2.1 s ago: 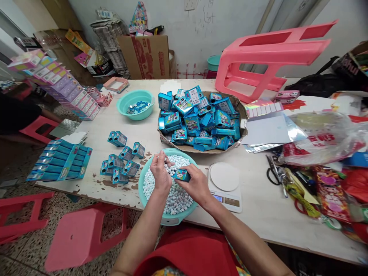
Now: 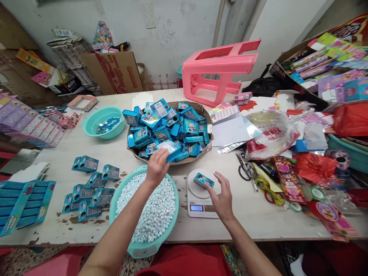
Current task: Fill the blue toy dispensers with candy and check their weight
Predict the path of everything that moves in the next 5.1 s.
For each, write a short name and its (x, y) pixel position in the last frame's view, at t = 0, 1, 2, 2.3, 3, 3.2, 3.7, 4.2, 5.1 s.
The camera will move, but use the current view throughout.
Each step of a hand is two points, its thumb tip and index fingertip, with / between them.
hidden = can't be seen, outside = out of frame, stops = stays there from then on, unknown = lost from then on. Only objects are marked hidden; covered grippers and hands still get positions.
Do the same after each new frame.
blue toy candy dispenser: (170, 150) (184, 202) (149, 201) (147, 201) (145, 198) (144, 200) (143, 198) (160, 195) (144, 200)
left hand: (168, 163)/(172, 154) (139, 192)/(134, 190) (119, 189)/(123, 191) (117, 185)/(121, 193) (116, 183)/(123, 191) (113, 183)/(121, 188) (95, 188)/(118, 185) (153, 188)/(154, 185) (110, 187)/(115, 192)
right hand: (206, 184)/(211, 174) (184, 196)/(186, 190) (141, 211)/(140, 200) (138, 211)/(138, 199) (137, 207)/(136, 195) (137, 208)/(136, 196) (136, 207)/(136, 195) (150, 208)/(154, 193) (137, 210)/(138, 197)

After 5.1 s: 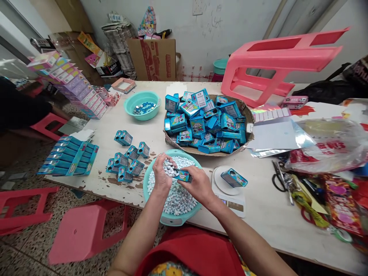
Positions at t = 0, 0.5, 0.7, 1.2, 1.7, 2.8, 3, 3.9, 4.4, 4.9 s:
blue toy candy dispenser: (234, 179) (234, 179) (234, 179) (234, 179) (234, 179) (234, 179) (234, 179) (235, 175) (217, 183) (191, 178)
blue toy candy dispenser: (182, 176) (184, 176) (182, 174) (183, 173) (185, 174) (229, 203) (258, 200) (258, 185) (236, 175) (236, 175)
left hand: (166, 154)/(168, 159) (170, 152)/(171, 156) (171, 151)/(172, 156) (171, 150)/(173, 155) (178, 151)/(181, 154) (178, 161)/(176, 166) (182, 166)/(179, 171) (235, 174)/(232, 174) (217, 185)/(218, 185) (171, 161)/(184, 167)
right hand: (180, 181)/(182, 170) (181, 178)/(181, 169) (181, 178)/(182, 168) (180, 177)/(181, 168) (185, 177)/(185, 167) (236, 209)/(238, 196) (264, 203)/(269, 196) (262, 185)/(266, 181) (226, 189)/(232, 175) (193, 183)/(191, 175)

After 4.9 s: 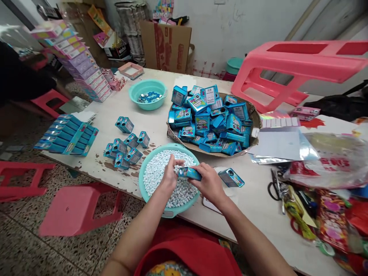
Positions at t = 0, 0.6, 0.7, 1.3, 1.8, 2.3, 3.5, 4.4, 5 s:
blue toy candy dispenser: (189, 173) (197, 173) (208, 174) (286, 206) (301, 220) (283, 205) (234, 176) (231, 177) (202, 168)
blue toy candy dispenser: (231, 178) (231, 178) (231, 178) (231, 178) (231, 178) (234, 176) (144, 127) stops
left hand: (172, 153)/(183, 161) (180, 157)/(182, 161) (177, 156)/(179, 159) (194, 162)/(193, 160) (245, 175)/(243, 170) (240, 179)/(236, 175) (146, 128)/(142, 129) (190, 160)/(190, 159) (186, 153)/(192, 154)
right hand: (191, 178)/(190, 169) (198, 180)/(200, 170) (211, 181)/(214, 172) (290, 213)/(295, 208) (307, 223)/(309, 219) (286, 208)/(288, 205) (261, 179)/(262, 177) (232, 180)/(237, 177) (203, 171)/(204, 162)

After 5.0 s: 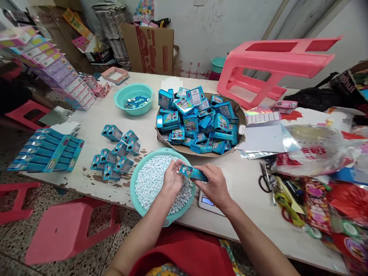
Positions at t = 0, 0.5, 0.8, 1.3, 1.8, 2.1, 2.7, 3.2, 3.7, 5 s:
blue toy candy dispenser: (192, 173) (201, 173) (218, 174) (222, 179) stops
blue toy candy dispenser: (222, 123) (222, 123) (222, 123) (222, 123) (227, 129) (225, 147) (263, 216) (257, 208) (177, 184) (175, 180)
left hand: (175, 160)/(181, 161) (194, 166)/(191, 161) (187, 154)/(187, 155) (203, 142)/(201, 145) (183, 179)/(180, 168) (188, 186)/(187, 176) (177, 168)/(175, 166) (159, 159)/(163, 164) unknown
right hand: (193, 177)/(192, 168) (201, 177)/(202, 170) (222, 178)/(225, 173) (242, 161)/(253, 151) (244, 130)/(244, 130) (241, 147)/(238, 146) (275, 224)/(269, 213) (260, 208)/(261, 206) (174, 192)/(179, 182) (171, 185)/(175, 175)

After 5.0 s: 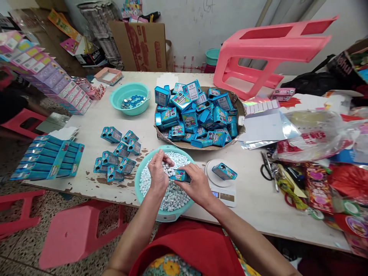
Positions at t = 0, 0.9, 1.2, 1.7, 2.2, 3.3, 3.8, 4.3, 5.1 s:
blue toy candy dispenser: (179, 176) (180, 173) (195, 177) (198, 176) (181, 177) (179, 174) (177, 173) (178, 172) (260, 176)
left hand: (163, 150)/(167, 158) (165, 152)/(170, 157) (176, 163)/(174, 161) (174, 162)/(172, 167) (163, 157)/(165, 164) (165, 147)/(166, 153) (163, 147)/(164, 152) (166, 147)/(164, 153) (175, 169)/(173, 168)
right hand: (175, 180)/(178, 170) (179, 179)/(181, 168) (195, 183)/(197, 171) (196, 181)/(198, 171) (177, 183)/(180, 173) (176, 178)/(178, 169) (175, 174)/(176, 165) (176, 177)/(177, 166) (266, 179)/(274, 171)

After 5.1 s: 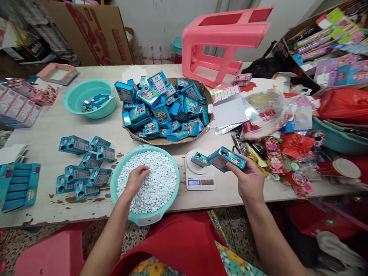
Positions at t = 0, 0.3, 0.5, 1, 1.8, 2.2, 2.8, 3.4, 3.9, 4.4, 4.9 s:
blue toy candy dispenser: (201, 159) (201, 159) (201, 159) (203, 159) (182, 175) (176, 177) (191, 170) (236, 172) (245, 177) (245, 173) (238, 172)
blue toy candy dispenser: (227, 159) (227, 161) (230, 162) (225, 162) (204, 157) stops
left hand: (150, 171)/(149, 170) (143, 163)/(144, 164) (150, 161)/(150, 165) (201, 163)/(204, 152) (174, 175)/(174, 168) (151, 165)/(158, 167) (156, 166)/(156, 164) (181, 163)/(180, 164) (206, 151)/(209, 152) (193, 150)/(195, 148) (159, 171)/(157, 165)
right hand: (228, 163)/(235, 154) (230, 164)/(236, 156) (236, 164)/(241, 156) (230, 164)/(234, 158) (185, 183)/(187, 173) (171, 184)/(169, 175) (192, 181)/(196, 169) (242, 178)/(247, 171) (257, 180)/(260, 175) (255, 178)/(260, 171) (243, 177)/(249, 171)

